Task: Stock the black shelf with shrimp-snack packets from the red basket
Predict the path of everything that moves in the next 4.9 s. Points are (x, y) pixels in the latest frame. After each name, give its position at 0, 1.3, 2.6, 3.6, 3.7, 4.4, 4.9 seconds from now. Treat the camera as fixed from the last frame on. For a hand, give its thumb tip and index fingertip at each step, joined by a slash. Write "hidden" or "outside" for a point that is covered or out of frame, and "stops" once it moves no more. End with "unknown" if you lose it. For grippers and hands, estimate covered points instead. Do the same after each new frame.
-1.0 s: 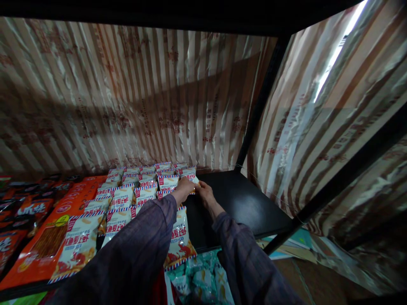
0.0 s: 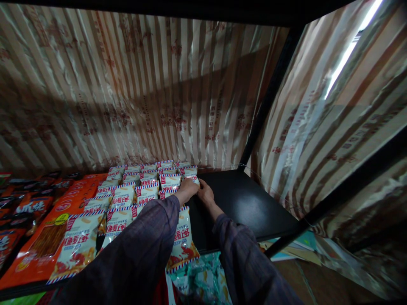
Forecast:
white shrimp-snack packet with striped edges: (182, 237) (174, 223) (178, 224) (199, 203) (201, 200) (195, 187) (194, 185)
right hand: (196, 187)/(197, 180) (193, 227)/(192, 216) (185, 225)/(185, 219) (207, 202)/(205, 199) (208, 199)/(206, 196) (204, 186)/(204, 183) (201, 183)/(201, 182)

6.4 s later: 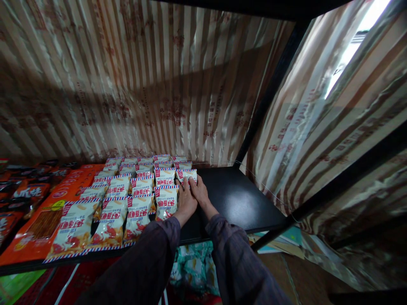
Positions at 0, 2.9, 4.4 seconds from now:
white shrimp-snack packet with striped edges: (187, 179) (188, 182) (186, 189)
left hand: (194, 193)/(186, 179) (192, 194)/(188, 181) (166, 222)/(163, 205)

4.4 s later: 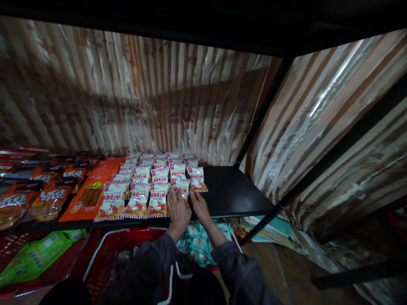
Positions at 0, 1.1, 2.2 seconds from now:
right hand: (192, 192)/(189, 192) (186, 192)/(186, 186) (186, 183)/(187, 179)

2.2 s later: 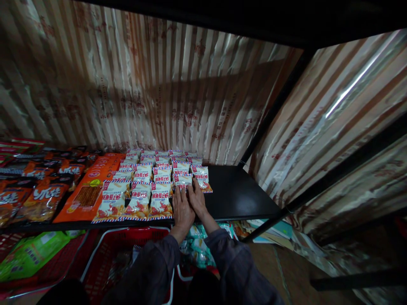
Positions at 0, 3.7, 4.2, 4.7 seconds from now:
white shrimp-snack packet with striped edges: hidden (136, 269) (136, 269) (144, 275)
left hand: (188, 201)/(184, 189) (129, 256)/(142, 256) (133, 258)/(132, 250) (142, 266)/(139, 251)
right hand: (190, 184)/(191, 179) (145, 261)/(138, 269) (147, 261)/(145, 261) (150, 258)/(147, 254)

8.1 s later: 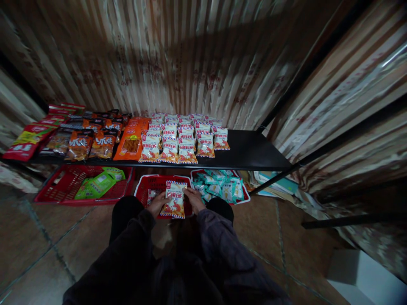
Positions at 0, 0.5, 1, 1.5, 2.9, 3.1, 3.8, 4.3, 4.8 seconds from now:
white shrimp-snack packet with striped edges: (174, 199) (177, 195) (176, 192) (177, 188) (184, 171) (185, 170) (181, 173) (177, 185) (179, 191)
left hand: (173, 199)/(174, 193) (172, 200)/(173, 194) (170, 196)/(173, 191) (171, 193)/(174, 188) (177, 187)/(174, 176) (176, 185)/(171, 168) (179, 177)/(177, 167) (173, 178)/(176, 176) (176, 183)/(179, 181)
right hand: (183, 189)/(183, 191) (186, 185)/(185, 186) (182, 195)/(181, 190) (183, 189)/(182, 185) (191, 179)/(194, 168) (192, 178)/(195, 168) (179, 191)/(181, 173) (190, 178)/(191, 170) (191, 173)/(192, 176)

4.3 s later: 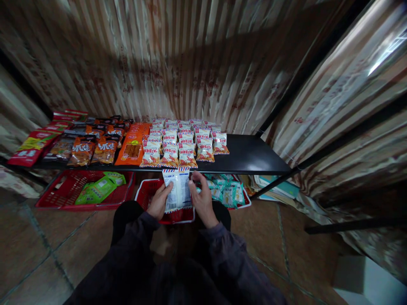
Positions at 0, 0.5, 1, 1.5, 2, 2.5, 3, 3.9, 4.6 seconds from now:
white shrimp-snack packet with striped edges: (177, 190) (179, 196) (182, 193) (173, 181) (172, 177) (174, 177) (176, 177) (180, 183) (180, 180)
left hand: (173, 183)/(176, 180) (176, 187)/(179, 185) (180, 195)/(182, 187) (172, 180)/(172, 177) (171, 175)/(171, 174) (173, 174)/(173, 175) (173, 175)/(173, 173) (177, 183)/(179, 177) (176, 182)/(178, 175)
right hand: (189, 183)/(191, 174) (191, 177)/(192, 180) (193, 175)/(193, 178) (191, 181)/(186, 182) (181, 191)/(181, 188) (182, 192)/(183, 188) (185, 192)/(187, 184) (191, 184)/(194, 174) (186, 189)/(187, 176)

